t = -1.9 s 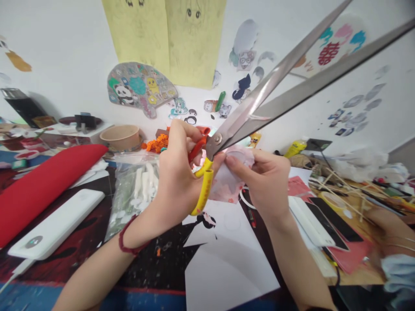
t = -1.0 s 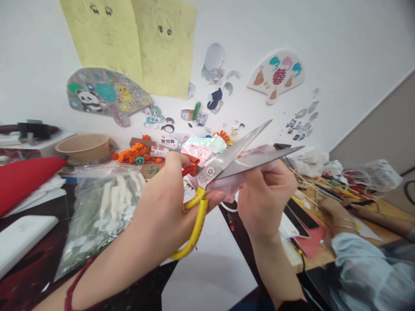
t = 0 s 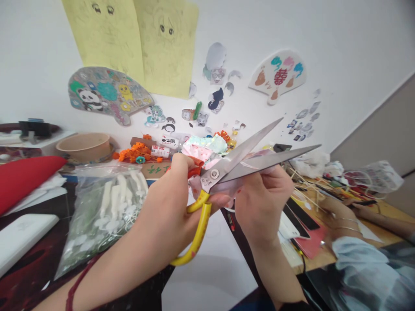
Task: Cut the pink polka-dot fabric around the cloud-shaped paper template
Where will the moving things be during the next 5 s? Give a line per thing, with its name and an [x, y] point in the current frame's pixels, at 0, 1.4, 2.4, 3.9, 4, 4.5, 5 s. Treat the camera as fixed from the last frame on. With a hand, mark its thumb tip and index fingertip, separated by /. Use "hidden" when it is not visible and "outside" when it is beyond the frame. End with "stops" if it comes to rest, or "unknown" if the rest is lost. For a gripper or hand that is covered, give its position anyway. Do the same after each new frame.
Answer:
pink polka-dot fabric: [232, 186] [235, 190] [236, 196] [242, 200] [243, 201] [246, 202] [247, 200]
white cloud-shaped paper template: [238, 181] [241, 185] [242, 189] [250, 192] [250, 192] [253, 193] [254, 190]
left hand: [215, 189]/[193, 181] [213, 191]/[193, 183] [213, 192]/[189, 183] [202, 197]/[189, 188] [202, 196]/[190, 187] [205, 197]/[189, 188] [207, 194]/[187, 192]
right hand: [243, 160]/[241, 172] [246, 164]/[249, 180] [249, 166]/[256, 162] [255, 169]/[268, 162] [255, 171]/[271, 162] [255, 172]/[273, 163] [256, 170]/[268, 164]

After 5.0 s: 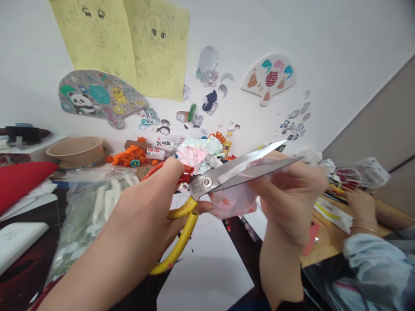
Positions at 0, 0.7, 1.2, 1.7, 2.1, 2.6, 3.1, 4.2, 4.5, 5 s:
large scissors with yellow and red handles: [206, 182] [205, 182] [206, 183] [190, 164] [175, 147] [171, 143] [186, 153] [199, 163] [199, 162] [170, 149]
pink polka-dot fabric: [235, 200] [236, 200] [239, 200] [241, 196] [217, 198] [195, 181] [216, 174] [217, 175] [216, 173] [198, 185]
white cloud-shaped paper template: [241, 191] [241, 189] [245, 190] [247, 179] [219, 186] [203, 172] [225, 160] [222, 167] [222, 165] [203, 176]
right hand: [244, 171]/[252, 165] [242, 173]/[250, 167] [243, 173]/[251, 168] [242, 163]/[247, 172] [207, 175]/[218, 186] [191, 167]/[195, 174] [221, 148]/[222, 152] [220, 151]/[224, 163] [217, 151]/[218, 155] [196, 167]/[195, 168]

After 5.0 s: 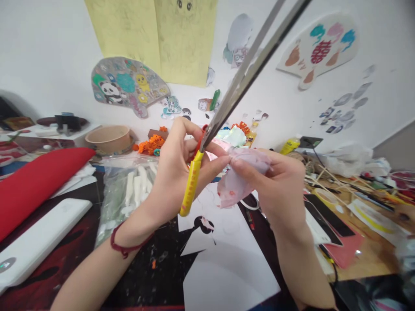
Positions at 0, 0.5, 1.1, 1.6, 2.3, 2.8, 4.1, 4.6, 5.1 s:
large scissors with yellow and red handles: [207, 139] [211, 141] [195, 136] [228, 154] [232, 156] [235, 156] [240, 159] [240, 160] [241, 162]
pink polka-dot fabric: [237, 183] [236, 181] [238, 181] [268, 167] [260, 172] [260, 173] [265, 179] [269, 182] [272, 186]
white cloud-shaped paper template: [244, 173] [244, 168] [248, 167] [284, 150] [268, 162] [268, 164] [272, 172] [276, 175] [279, 179]
left hand: [240, 162]/[208, 142] [240, 169]/[209, 146] [226, 146]/[201, 137] [233, 173]/[212, 156] [243, 175]/[221, 152] [246, 175]/[221, 157] [245, 178]/[216, 164] [246, 176]/[217, 163] [241, 176]/[212, 168]
right hand: [233, 162]/[231, 162] [238, 156]/[235, 165] [240, 155]/[240, 161] [284, 141]/[286, 145] [266, 150]/[267, 163] [266, 149]/[269, 165] [273, 153]/[284, 156] [276, 157]/[290, 155] [276, 160]/[291, 158]

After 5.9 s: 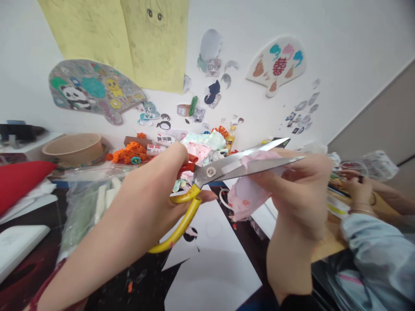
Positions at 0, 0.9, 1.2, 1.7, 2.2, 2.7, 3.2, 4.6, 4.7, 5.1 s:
large scissors with yellow and red handles: [211, 172] [212, 174] [212, 175] [212, 177] [192, 156] [199, 157] [143, 134] [185, 127] [193, 135] [213, 157]
pink polka-dot fabric: [247, 195] [254, 197] [255, 198] [257, 199] [249, 199] [214, 206] [204, 170] [263, 147] [278, 147] [310, 150]
white cloud-shaped paper template: [251, 187] [256, 189] [258, 189] [260, 191] [252, 184] [216, 194] [196, 160] [257, 131] [276, 128] [313, 126]
left hand: [209, 185]/[182, 178] [204, 184]/[188, 176] [202, 184]/[186, 177] [203, 189]/[182, 181] [199, 175]/[185, 164] [213, 181]/[185, 164] [186, 150]/[141, 141] [209, 134]/[184, 134] unknown
right hand: [245, 169]/[251, 167] [246, 170]/[254, 168] [249, 171]/[257, 166] [253, 172]/[263, 167] [238, 175]/[240, 176] [197, 187]/[209, 197] unknown

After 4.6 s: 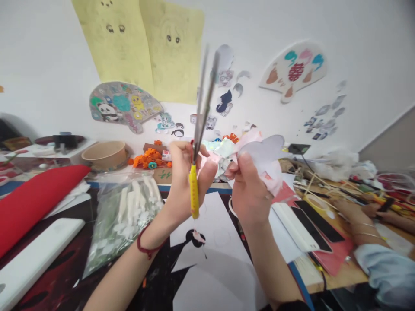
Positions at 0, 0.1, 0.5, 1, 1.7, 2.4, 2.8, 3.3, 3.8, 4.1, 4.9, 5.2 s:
large scissors with yellow and red handles: [196, 149] [203, 155] [222, 170] [224, 174] [229, 178] [232, 177] [233, 177] [221, 170] [187, 154] [186, 154] [176, 153] [207, 156]
pink polka-dot fabric: [267, 168] [282, 169] [314, 174] [315, 174] [294, 176] [286, 177] [286, 177] [286, 176] [246, 178] [244, 178] [267, 178] [299, 177]
white cloud-shaped paper template: [262, 152] [281, 151] [317, 152] [318, 151] [295, 156] [290, 161] [291, 160] [290, 157] [240, 162] [232, 163] [260, 159] [296, 157]
right hand: [241, 150]/[236, 168] [259, 148]/[251, 169] [289, 148]/[276, 172] [286, 146]/[279, 170] [263, 153]/[252, 161] [264, 156]/[248, 153] [265, 156]/[248, 153] [264, 156]/[249, 175] [216, 168]/[222, 181] [214, 166]/[217, 178] [233, 161]/[231, 175] [265, 156]/[260, 170]

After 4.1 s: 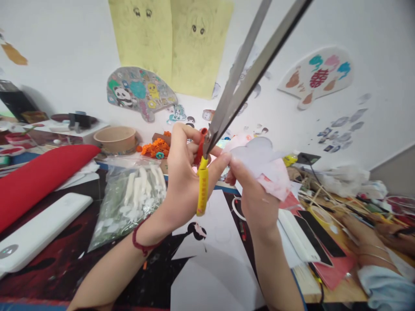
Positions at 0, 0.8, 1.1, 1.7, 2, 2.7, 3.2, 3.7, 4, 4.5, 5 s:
large scissors with yellow and red handles: [209, 141] [200, 138] [224, 149] [234, 165] [242, 171] [246, 169] [250, 169] [197, 139] [208, 142] [225, 150] [206, 141]
pink polka-dot fabric: [267, 172] [292, 175] [330, 177] [359, 183] [342, 181] [309, 181] [308, 185] [276, 177] [258, 173] [233, 175] [237, 178]
white cloud-shaped paper template: [255, 155] [286, 155] [328, 156] [368, 157] [347, 158] [306, 162] [311, 165] [269, 161] [249, 157] [231, 172] [238, 169]
left hand: [239, 153]/[208, 145] [234, 145]/[211, 144] [237, 158]/[217, 149] [243, 173]/[225, 158] [253, 180]/[233, 166] [257, 181]/[235, 169] [258, 182]/[237, 171] [237, 150]/[209, 139] [239, 153]/[206, 144] [232, 166]/[213, 151] [217, 147]/[201, 143]
right hand: [234, 158]/[234, 171] [256, 154]/[251, 169] [293, 152]/[284, 166] [322, 150]/[310, 166] [302, 151]/[293, 172] [266, 160]/[249, 175] [270, 161]/[253, 172] [241, 158]/[241, 171] [230, 163]/[229, 151] [234, 173]/[227, 161] [240, 163]/[238, 164]

